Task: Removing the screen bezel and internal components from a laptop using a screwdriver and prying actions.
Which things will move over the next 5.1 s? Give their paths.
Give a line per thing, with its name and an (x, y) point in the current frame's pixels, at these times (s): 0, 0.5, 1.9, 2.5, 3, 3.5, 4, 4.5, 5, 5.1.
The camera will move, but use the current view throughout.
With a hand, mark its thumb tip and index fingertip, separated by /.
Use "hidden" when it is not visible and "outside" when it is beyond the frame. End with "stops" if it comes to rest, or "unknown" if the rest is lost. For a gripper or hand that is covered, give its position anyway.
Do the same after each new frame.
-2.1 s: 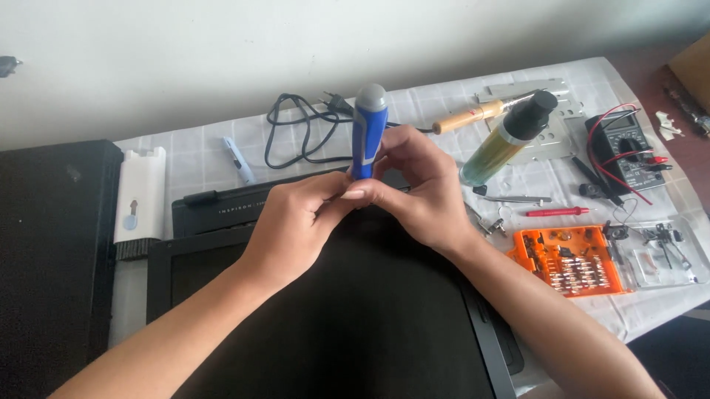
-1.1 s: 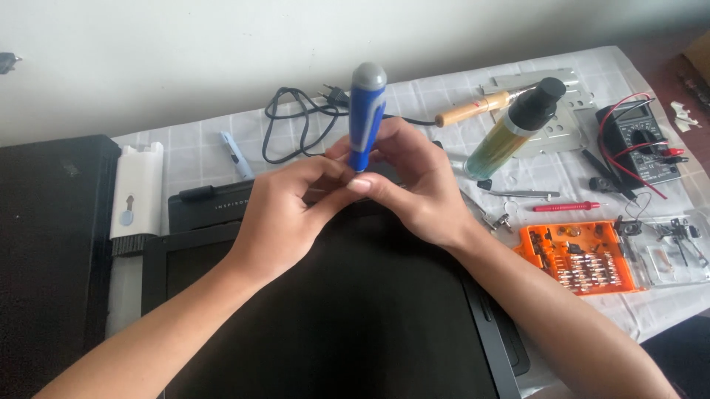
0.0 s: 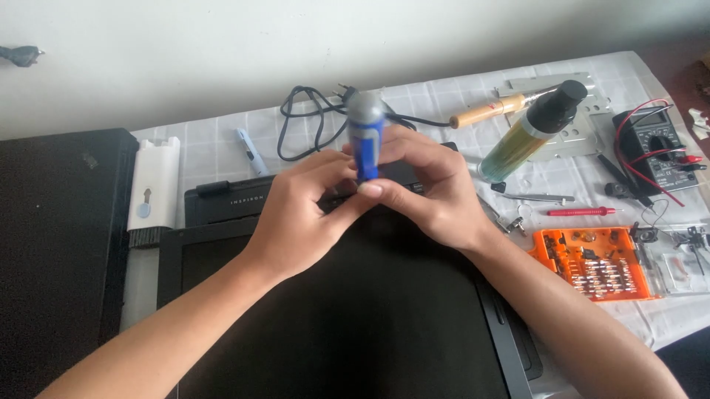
blue and grey screwdriver: (366, 147) (403, 144) (392, 159) (409, 141) (381, 137) (328, 102) (309, 97) (339, 125) (303, 111) (254, 114)
left hand: (379, 192)/(361, 201) (377, 194)/(379, 179) (381, 196)/(352, 206) (373, 196)/(380, 177) (373, 194)/(370, 188) (357, 175)/(358, 171) (348, 169)/(348, 164) (368, 193)/(372, 191) (339, 182)/(345, 183) (297, 186)/(302, 184)
right hand: (365, 185)/(356, 168) (363, 187)/(354, 171) (363, 194)/(356, 187) (367, 183)/(352, 171) (388, 160)/(356, 152) (371, 200)/(371, 208) (372, 203)/(371, 207) (471, 207)/(467, 202) (568, 242)/(552, 250) (573, 247)/(548, 257)

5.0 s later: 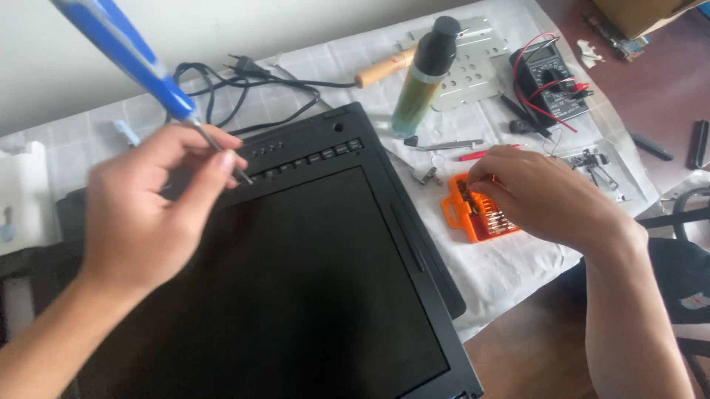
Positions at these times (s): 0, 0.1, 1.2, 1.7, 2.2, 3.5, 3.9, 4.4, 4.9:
blue and grey screwdriver: (153, 78) (87, 88) (89, 125) (100, 130) (102, 135) (88, 128) (68, 141) (86, 100) (68, 157)
left hand: (224, 156)/(233, 156) (172, 168)/(181, 165) (130, 203)/(149, 188) (143, 205)/(143, 191) (140, 205)/(144, 194) (146, 205)/(123, 206) (149, 211)/(129, 208) (125, 199)/(129, 184) (111, 208)/(116, 201)
right hand: (480, 181)/(470, 192) (485, 185)/(468, 199) (90, 201)/(95, 148) (94, 186)/(88, 165) (96, 202)/(77, 166) (98, 201)/(94, 193) (93, 201)/(81, 199) (108, 157)/(117, 169) (146, 222)/(143, 222)

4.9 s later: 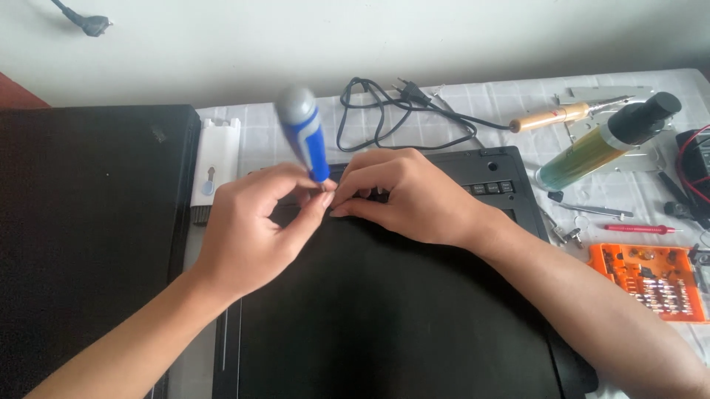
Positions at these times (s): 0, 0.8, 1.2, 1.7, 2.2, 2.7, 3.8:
blue and grey screwdriver: (309, 146) (327, 318) (372, 304) (191, 129) (213, 128) (256, 144) (244, 121)
Dell laptop screen with black bezel: (390, 316) (407, 328) (432, 309) stops
left hand: (324, 195)/(329, 190) (380, 282)/(416, 253) (405, 265)/(441, 230) (282, 178)/(307, 178) (269, 173)/(284, 191) (281, 192)/(286, 198) (276, 186)/(274, 173)
right hand: (337, 212)/(333, 211) (615, 233)/(612, 233) (639, 256)/(619, 251) (516, 242)/(502, 229) (258, 150)/(245, 145) (242, 196)/(249, 174) (241, 177)/(225, 149)

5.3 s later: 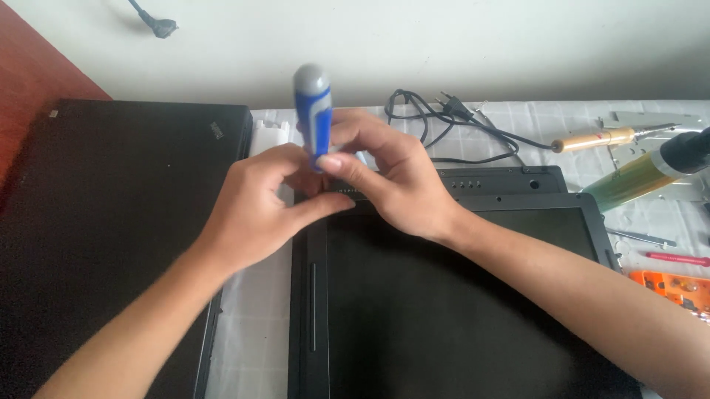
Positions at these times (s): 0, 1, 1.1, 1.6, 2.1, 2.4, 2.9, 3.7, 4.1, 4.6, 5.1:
blue and grey screwdriver: (316, 127) (319, 127) (320, 126) (299, 116) (284, 112) (284, 115) (281, 115) (287, 102) (290, 101) (290, 100) (295, 103)
left hand: (346, 201)/(325, 188) (330, 191)/(336, 178) (329, 188)/(331, 181) (324, 181)/(321, 179) (317, 180)/(310, 179) (321, 181)/(310, 179) (324, 177)/(306, 174) (319, 168)/(293, 179) (320, 167)/(293, 178) (319, 168)/(292, 178) (320, 172)/(296, 182)
right hand: (327, 164)/(318, 157) (325, 171)/(310, 164) (326, 172)/(308, 160) (338, 179)/(353, 204) (341, 203)/(332, 207) (345, 201)/(339, 212) (342, 203)/(336, 210) (331, 206)/(326, 207) (331, 202)/(329, 206) (333, 198)/(330, 210) (333, 198)/(334, 211)

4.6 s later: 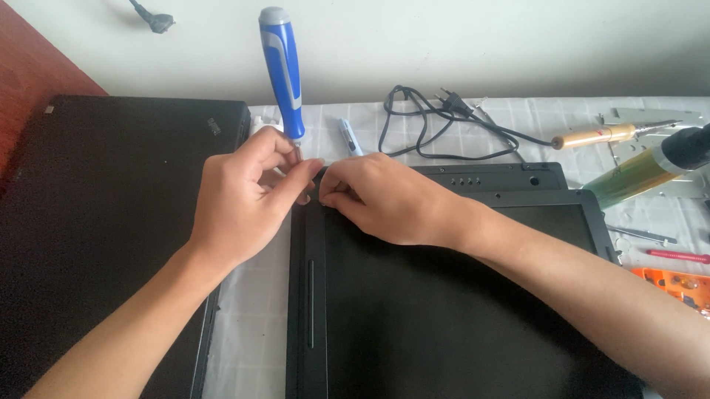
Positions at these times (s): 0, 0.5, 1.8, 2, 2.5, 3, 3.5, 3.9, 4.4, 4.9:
blue and grey screwdriver: (287, 94) (295, 97) (314, 130) (309, 117) (326, 173) (237, 253) (275, 255) stops
Dell laptop screen with black bezel: (468, 306) (468, 306) (468, 306) (468, 306) (468, 306) (468, 306) (468, 306) (461, 324) stops
left hand: (318, 163)/(290, 174) (318, 168)/(294, 179) (343, 213)/(332, 206) (343, 205)/(329, 204) (332, 243)/(325, 240) (211, 284)/(208, 292) (412, 251)/(407, 203) (433, 210)/(421, 193) (434, 207)/(412, 203) (425, 209)/(417, 194)
right hand: (331, 195)/(329, 207) (332, 195)/(333, 207) (453, 258)/(451, 257) (617, 274)/(609, 263) (699, 302)/(675, 288) (685, 306)/(655, 292) (486, 248)/(491, 206) (452, 212)/(459, 199) (446, 208)/(464, 196) (510, 214)/(516, 196)

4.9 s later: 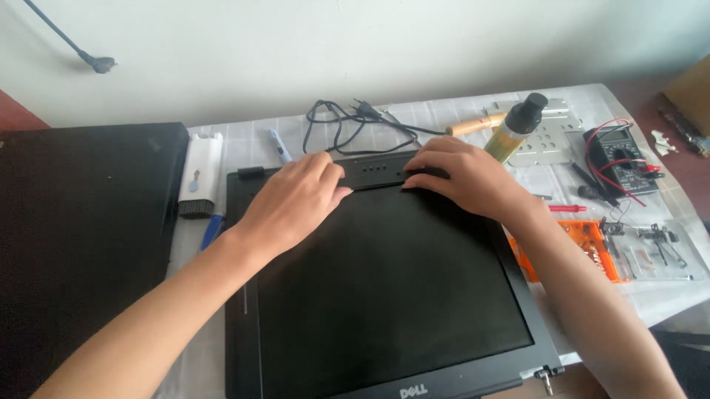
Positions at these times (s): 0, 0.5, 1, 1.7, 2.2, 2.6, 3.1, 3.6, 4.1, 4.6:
Dell laptop screen with black bezel: (383, 286) (382, 284) (385, 281) (389, 275) (388, 276) (378, 264) stops
left hand: (341, 189)/(335, 179) (345, 192)/(338, 177) (319, 199)/(306, 189) (312, 190)/(290, 187) (291, 180)/(289, 179) (260, 201)/(251, 172) (261, 249)/(264, 231) (277, 251)/(250, 242) (295, 295)/(285, 272) (348, 327)/(320, 358)
right hand: (404, 182)/(410, 168) (408, 174)/(417, 160) (416, 176)/(418, 166) (421, 173)/(425, 161) (412, 175)/(416, 163) (409, 162)/(414, 152) (469, 230)/(464, 221) (464, 258)/(488, 235) (454, 264)/(468, 247) (428, 319)/(457, 332)

